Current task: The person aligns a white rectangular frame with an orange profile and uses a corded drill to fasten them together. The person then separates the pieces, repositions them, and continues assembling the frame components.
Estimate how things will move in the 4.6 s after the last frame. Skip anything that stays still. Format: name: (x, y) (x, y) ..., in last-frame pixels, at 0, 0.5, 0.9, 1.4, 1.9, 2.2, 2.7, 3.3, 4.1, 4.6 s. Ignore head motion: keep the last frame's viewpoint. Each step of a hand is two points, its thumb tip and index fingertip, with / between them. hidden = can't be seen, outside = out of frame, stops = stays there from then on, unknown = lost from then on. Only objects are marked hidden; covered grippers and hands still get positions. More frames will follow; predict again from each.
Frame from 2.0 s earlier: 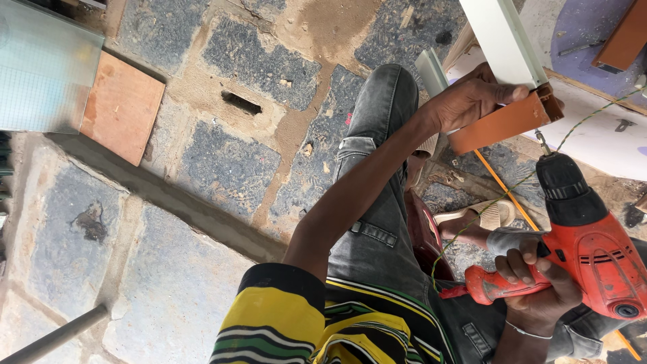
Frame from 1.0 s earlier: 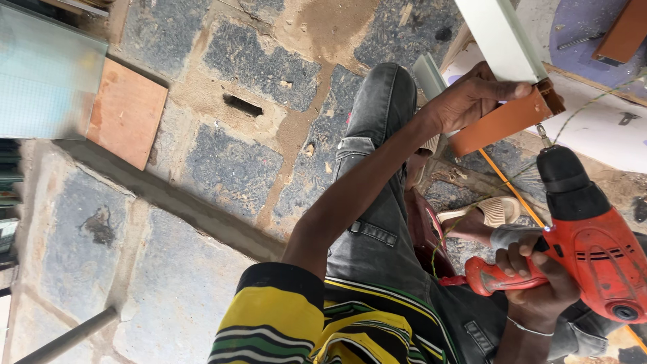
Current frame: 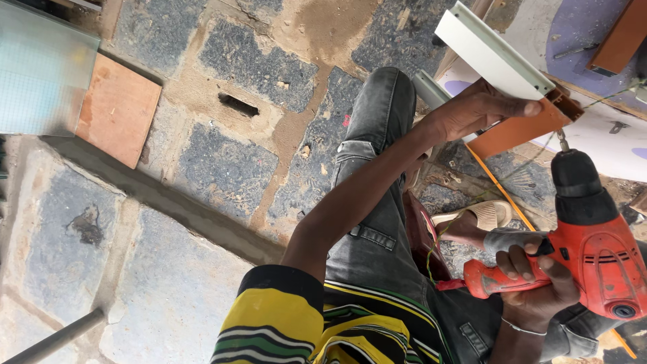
orange corded drill: (593, 248) (592, 248) (587, 248) (593, 253) (592, 252) (589, 251) (578, 262) (583, 262) (575, 253) (570, 255)
white and orange U-shaped frame: (521, 123) (512, 128) (508, 127) (521, 123) (513, 126) (513, 126) (502, 118) stops
left hand: (527, 110)/(533, 105) (520, 103)/(527, 102) (520, 101)/(518, 107) (512, 111)/(521, 92) (518, 117)/(527, 87) (515, 117)/(523, 84) (493, 129)/(516, 100) (495, 141)/(520, 112) (504, 113)/(513, 72) (501, 107)/(511, 83)
right hand: (548, 266)/(535, 257) (543, 263)/(531, 254) (537, 261)/(525, 249) (540, 263)/(530, 256) (537, 266)/(528, 256) (537, 263)/(528, 255) (527, 270)/(517, 257) (537, 277)/(526, 265) (525, 265)/(514, 249) (520, 263)/(514, 250)

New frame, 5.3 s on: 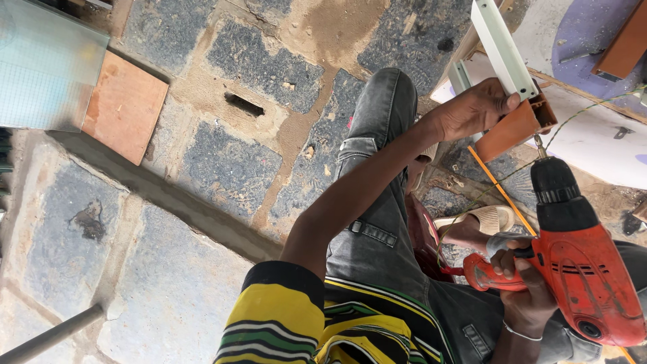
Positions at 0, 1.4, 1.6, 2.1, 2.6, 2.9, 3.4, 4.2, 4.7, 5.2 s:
orange corded drill: (571, 258) (495, 245) (499, 248) (505, 249) (516, 251) (525, 250) (540, 250) (530, 252) (506, 254) (482, 248)
white and orange U-shaped frame: (511, 125) (498, 124) (499, 127) (497, 123) (499, 124) (502, 125) (505, 121) (500, 120) (488, 124) (484, 128)
left hand: (513, 99)/(506, 108) (514, 96)/(522, 103) (508, 100)/(517, 95) (508, 99)/(519, 89) (501, 105)/(528, 91) (501, 98)/(526, 84) (505, 99)/(523, 85) (500, 96)/(523, 77) (509, 102)/(525, 85) (508, 110)/(523, 99)
right hand: (523, 264)/(516, 249) (508, 252)/(506, 235) (512, 248)/(506, 229) (502, 260)/(531, 242) (480, 249)/(480, 238) (483, 245)/(482, 239) (485, 248)/(480, 243) (485, 245)/(482, 243) (493, 254)/(534, 255) (474, 259)/(508, 237)

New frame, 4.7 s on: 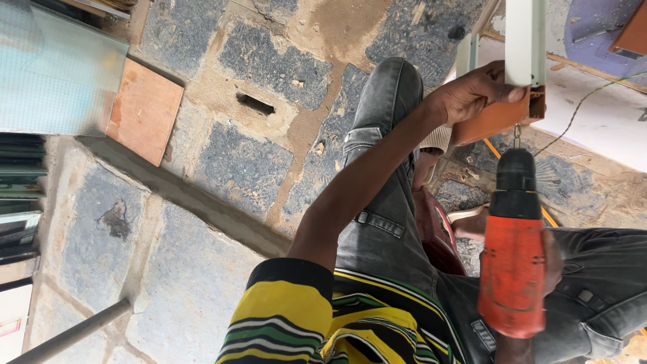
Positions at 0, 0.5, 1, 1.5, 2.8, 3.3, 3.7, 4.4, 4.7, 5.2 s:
orange corded drill: (514, 246) (488, 241) (492, 239) (495, 239) (606, 243) (594, 52) (580, 13) (595, 6) stops
white and orange U-shaped frame: (496, 116) (492, 120) (496, 120) (496, 120) (506, 112) (497, 82) (466, 63) outside outside outside
left hand: (518, 92)/(534, 75) (516, 101)/(533, 89) (519, 97)/(532, 94) (522, 97)/(534, 95) (528, 86)/(527, 80) (501, 66)/(505, 58) (457, 41)/(459, 33) (620, 181)/(609, 154) outside outside
right hand: (501, 248)/(544, 248) (482, 253)/(517, 230) (484, 249)/(523, 231) (492, 247)/(527, 230) (545, 244)/(551, 228) (570, 79)/(630, 39) (570, 54)/outside outside outside outside

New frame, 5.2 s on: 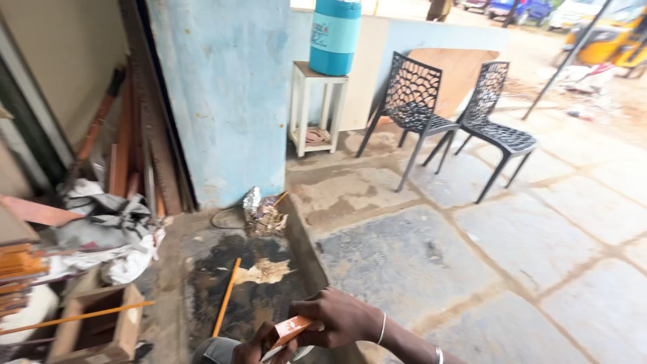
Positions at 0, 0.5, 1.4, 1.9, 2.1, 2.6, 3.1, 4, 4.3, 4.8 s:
white and orange U-shaped frame: (289, 330) (274, 342) (201, 347) outside outside outside outside outside outside outside
left hand: (293, 335)/(289, 319) (269, 358)/(269, 342) outside/(160, 354) outside outside outside outside outside outside outside
right hand: (298, 344)/(302, 325) (278, 361)/(284, 339) (221, 361)/(198, 337) outside outside outside outside outside outside outside

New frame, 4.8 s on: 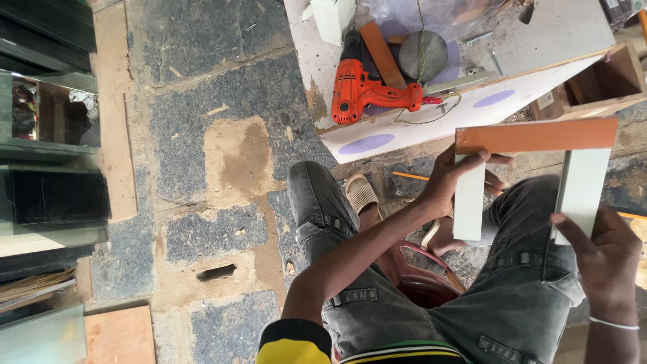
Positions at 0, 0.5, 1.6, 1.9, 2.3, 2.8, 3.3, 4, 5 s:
white and orange U-shaped frame: (536, 140) (523, 119) (534, 146) (526, 144) (515, 157) (514, 158) (514, 155) (487, 182) (495, 185)
left hand: (482, 157)/(494, 150) (474, 177)/(478, 149) (484, 185)/(483, 174) (472, 173)/(469, 147) (460, 171)/(457, 147) (468, 173)/(466, 151) (469, 172)/(462, 145) (446, 154)/(449, 125) (443, 154)/(447, 109)
right hand: (556, 218)/(567, 215) (577, 185)/(582, 181) (577, 197)/(582, 190) (554, 201)/(567, 193) (519, 202)/(532, 195) (527, 198)/(515, 192) (545, 182)/(523, 182) (516, 204)/(534, 189) (547, 194)/(547, 188)

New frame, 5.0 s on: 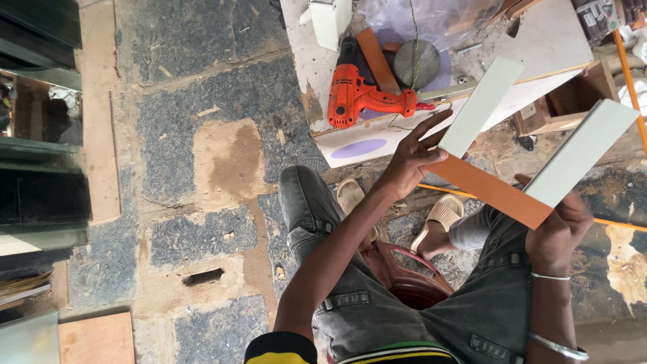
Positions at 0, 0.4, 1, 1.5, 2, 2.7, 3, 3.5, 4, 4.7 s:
white and orange U-shaped frame: (490, 189) (503, 190) (469, 212) (425, 229) (422, 223) (409, 212) (383, 205) (367, 197) (370, 194) (390, 215)
short orange profile: (377, 61) (377, 61) (377, 61) (377, 61) (377, 61) (377, 61) (377, 61) (374, 64) (378, 43) (483, 137)
left hand: (443, 157)/(446, 115) (451, 167)/(448, 119) (455, 171)/(461, 146) (446, 161)/(430, 140) (448, 155)/(439, 140) (439, 154)/(427, 129) (400, 146)/(388, 115) (376, 138)/(361, 116) (380, 135)/(368, 124) (416, 173)/(425, 150)
right hand: (537, 198)/(537, 192) (580, 193)/(533, 169) (508, 204)/(514, 193) (480, 225)/(477, 222) (443, 214)/(443, 223) (474, 197)/(471, 188) (493, 169)/(479, 161) (382, 72)/(389, 52) (376, 50)/(394, 39) (489, 164)/(489, 143)

